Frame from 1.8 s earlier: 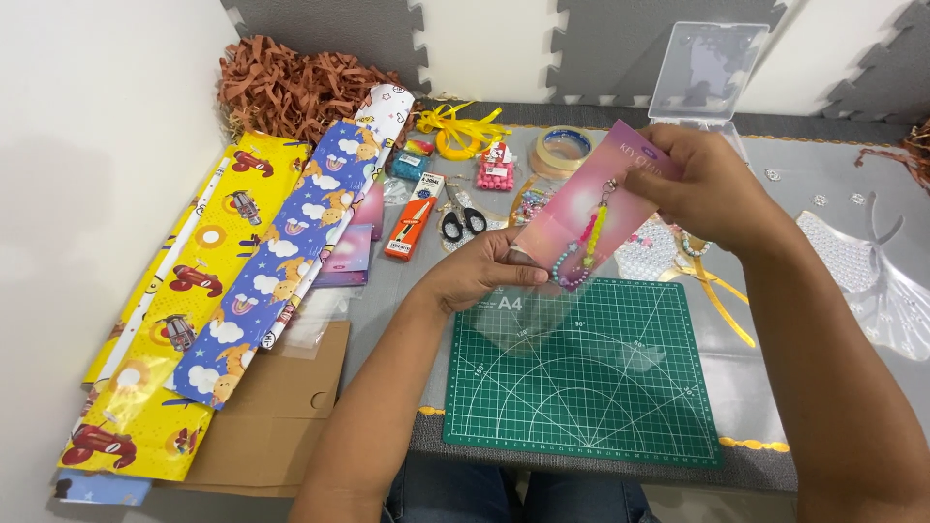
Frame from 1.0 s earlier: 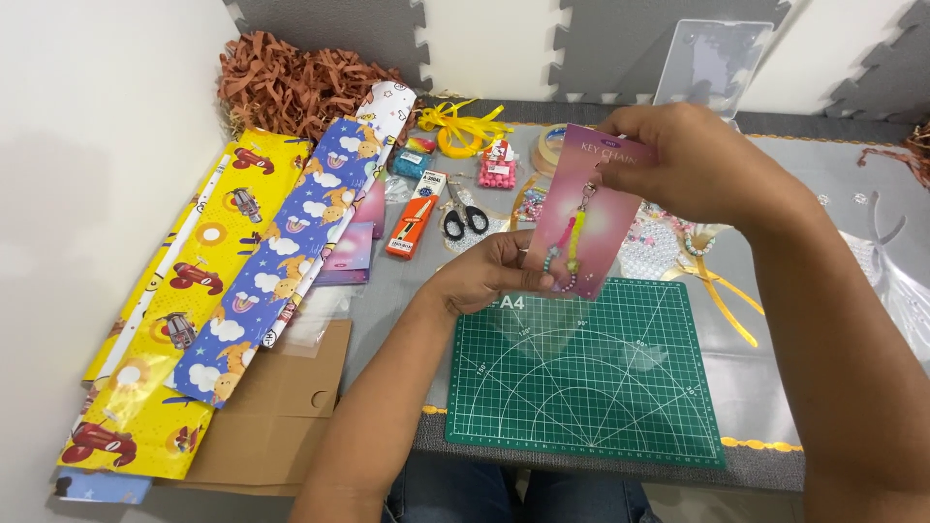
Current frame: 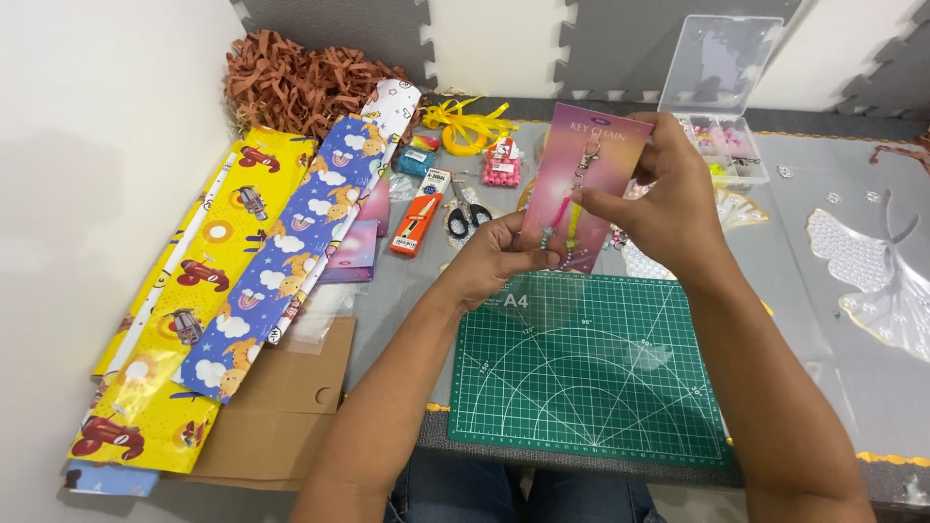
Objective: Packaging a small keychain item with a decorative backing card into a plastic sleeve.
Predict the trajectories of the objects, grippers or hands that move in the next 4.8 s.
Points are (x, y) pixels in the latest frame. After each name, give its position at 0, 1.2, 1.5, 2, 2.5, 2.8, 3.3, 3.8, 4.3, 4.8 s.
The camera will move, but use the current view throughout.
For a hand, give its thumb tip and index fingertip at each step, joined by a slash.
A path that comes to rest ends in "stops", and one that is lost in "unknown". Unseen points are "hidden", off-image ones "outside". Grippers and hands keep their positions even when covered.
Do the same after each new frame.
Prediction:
pink backing card with beaded keychain: (581, 187) (519, 167) (521, 170) (563, 199) (569, 256) (565, 270) (561, 272) (563, 278) (558, 272) (559, 262)
clear plastic sleeve: (546, 295) (548, 260) (546, 252) (565, 277) (579, 324) (573, 322) (565, 314) (569, 309) (562, 295) (560, 292)
left hand: (558, 262)/(562, 233) (523, 212)/(520, 204) (525, 212)/(522, 203) (555, 240)/(554, 223) (549, 244)/(555, 231) (552, 252)/(555, 234) (523, 244)/(532, 220) (528, 245)/(533, 222) (528, 230)/(539, 210) (528, 232)/(538, 210)
right hand: (575, 198)/(615, 140) (571, 291)/(566, 271) (575, 297)/(571, 287) (581, 251)/(587, 225) (580, 270)/(580, 262) (594, 235)/(604, 202) (582, 221)/(570, 202) (579, 225)/(565, 215) (579, 220)/(571, 212) (588, 213)/(582, 200)

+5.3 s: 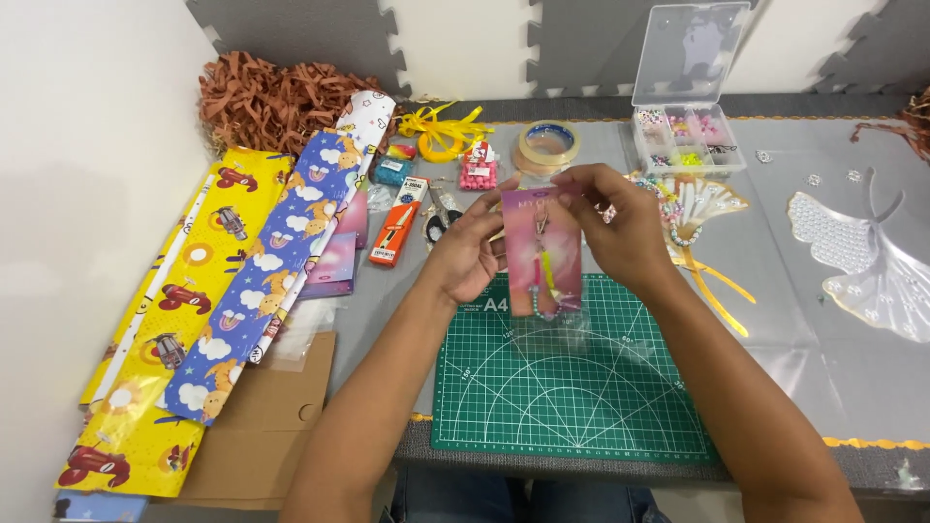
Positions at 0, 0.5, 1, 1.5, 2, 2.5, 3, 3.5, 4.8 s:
pink backing card with beaded keychain: (542, 251) (564, 231) (557, 232) (552, 229) (543, 254) (546, 300) (543, 303) (532, 295) (531, 290)
clear plastic sleeve: (545, 282) (565, 239) (558, 235) (554, 222) (544, 250) (547, 294) (543, 294) (533, 289) (532, 284)
left hand: (505, 216)/(514, 183) (524, 164)/(533, 135) (517, 163)/(523, 136) (515, 160)/(520, 129) (506, 152)/(497, 103) (515, 240)/(514, 231) (511, 243)/(506, 231) (497, 240)/(496, 230) (494, 232)/(495, 221)
right hand: (562, 198)/(556, 184) (592, 175)/(583, 168) (589, 181)/(577, 177) (568, 195)/(616, 142) (556, 205)/(559, 203) (549, 259)/(552, 255) (533, 242)/(539, 209) (550, 229)/(544, 231) (556, 226)/(557, 212)

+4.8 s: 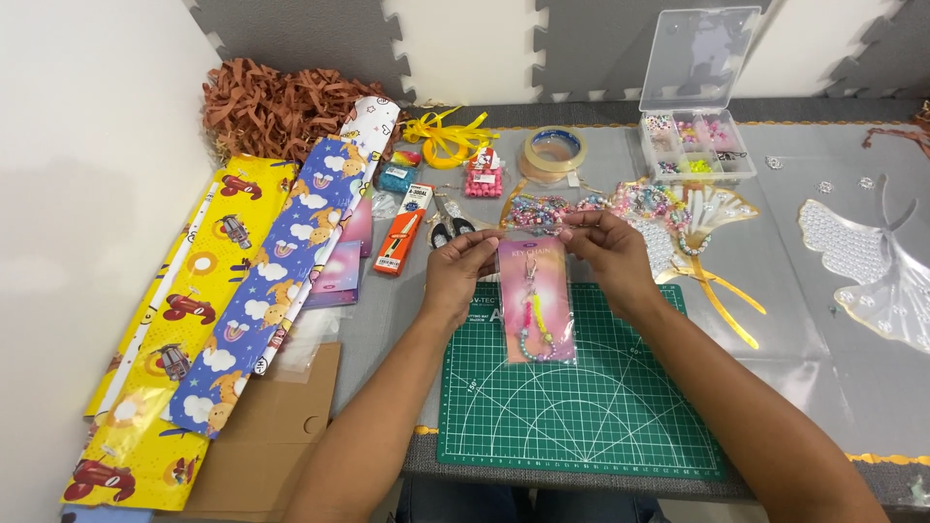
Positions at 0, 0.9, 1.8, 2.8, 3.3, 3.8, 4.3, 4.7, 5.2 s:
pink backing card with beaded keychain: (536, 301) (530, 301) (526, 334) (530, 305) (535, 304) stops
clear plastic sleeve: (538, 295) (531, 296) (528, 327) (532, 298) stops
left hand: (499, 242)/(499, 231) (506, 244)/(508, 237) (504, 266)/(508, 270) (500, 247)/(506, 243) (507, 241)/(510, 235) stops
right hand: (562, 236)/(563, 221) (551, 241)/(547, 239) (597, 238)/(590, 220) (560, 196)/(541, 221) (556, 227)/(549, 229) (565, 222)/(568, 207) (517, 232)/(511, 225) stops

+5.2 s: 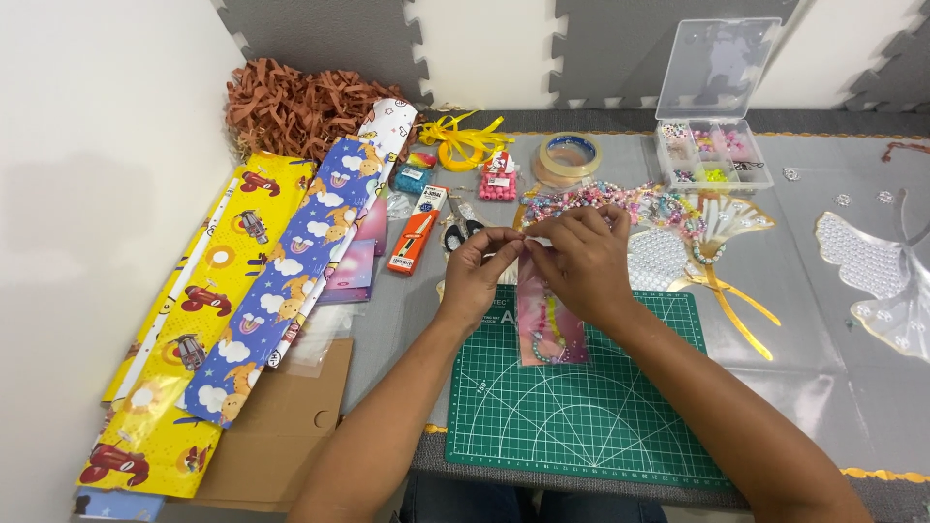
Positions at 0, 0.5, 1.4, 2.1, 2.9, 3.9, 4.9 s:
pink backing card with beaded keychain: (549, 305) (539, 293) (529, 292) (534, 299) (543, 295) (543, 296) (546, 287)
clear plastic sleeve: (552, 302) (540, 283) (531, 285) (537, 294) (544, 290) (544, 289) (548, 280)
left hand: (523, 243)/(523, 234) (501, 232)/(500, 227) (491, 230)/(488, 227) (553, 228)/(555, 209) (541, 235)/(545, 214) (521, 207)/(527, 196) (513, 228)/(505, 188)
right hand: (531, 239)/(527, 232) (562, 233)/(567, 215) (543, 242)/(549, 227) (551, 234)/(547, 226) (560, 233)/(559, 224) (566, 228)/(562, 226) (577, 221)/(575, 223)

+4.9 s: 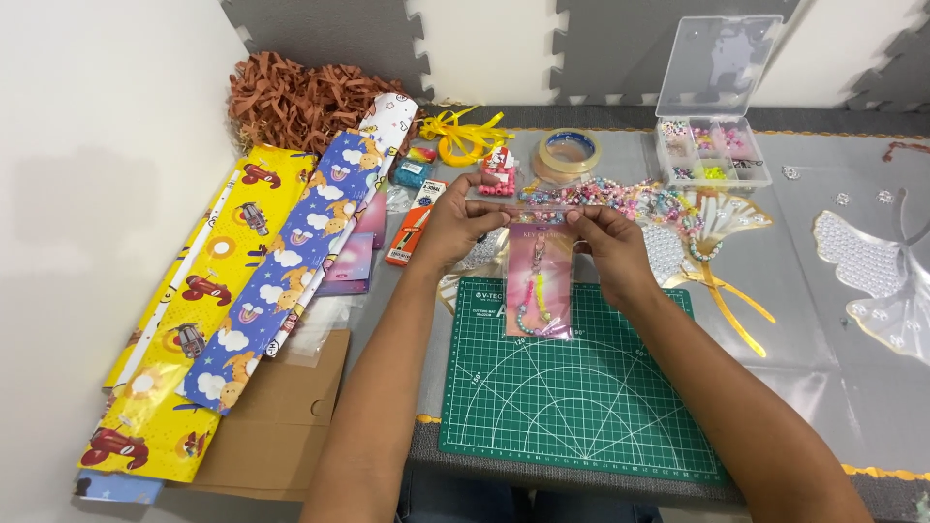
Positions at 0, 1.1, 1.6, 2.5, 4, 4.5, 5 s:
left hand: (507, 221)/(499, 181) (510, 229)/(511, 217) (508, 228)/(516, 219) (515, 217)/(512, 188) (545, 213)/(544, 210) (519, 205)/(513, 198) (515, 221)/(523, 212)

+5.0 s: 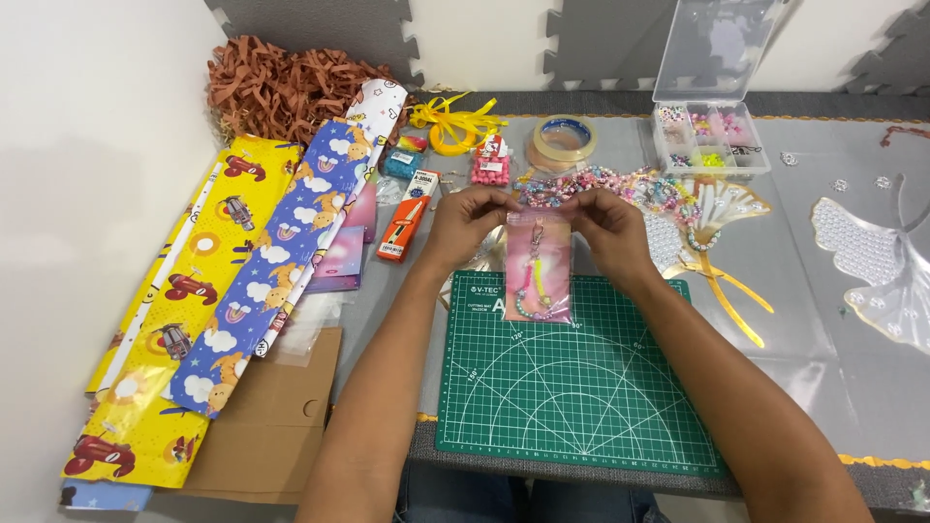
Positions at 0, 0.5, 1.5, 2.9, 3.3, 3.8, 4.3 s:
pink backing card with beaded keychain: (538, 267) (539, 267) (541, 267) (524, 284) (462, 341) (409, 329) (405, 329)
clear plastic sleeve: (539, 267) (541, 267) (542, 267) (523, 285) (460, 344) (411, 328) (408, 329)
left hand: (511, 214)/(519, 204) (514, 209)/(518, 209) (530, 215)/(530, 206) (490, 258)/(498, 255) (394, 335)/(386, 311) outside unknown
right hand: (564, 215)/(560, 207) (572, 215)/(564, 217) (557, 215)/(555, 206) (524, 253)/(524, 230) (462, 288)/(467, 284) (391, 289)/(404, 267) (395, 291)/(409, 272)

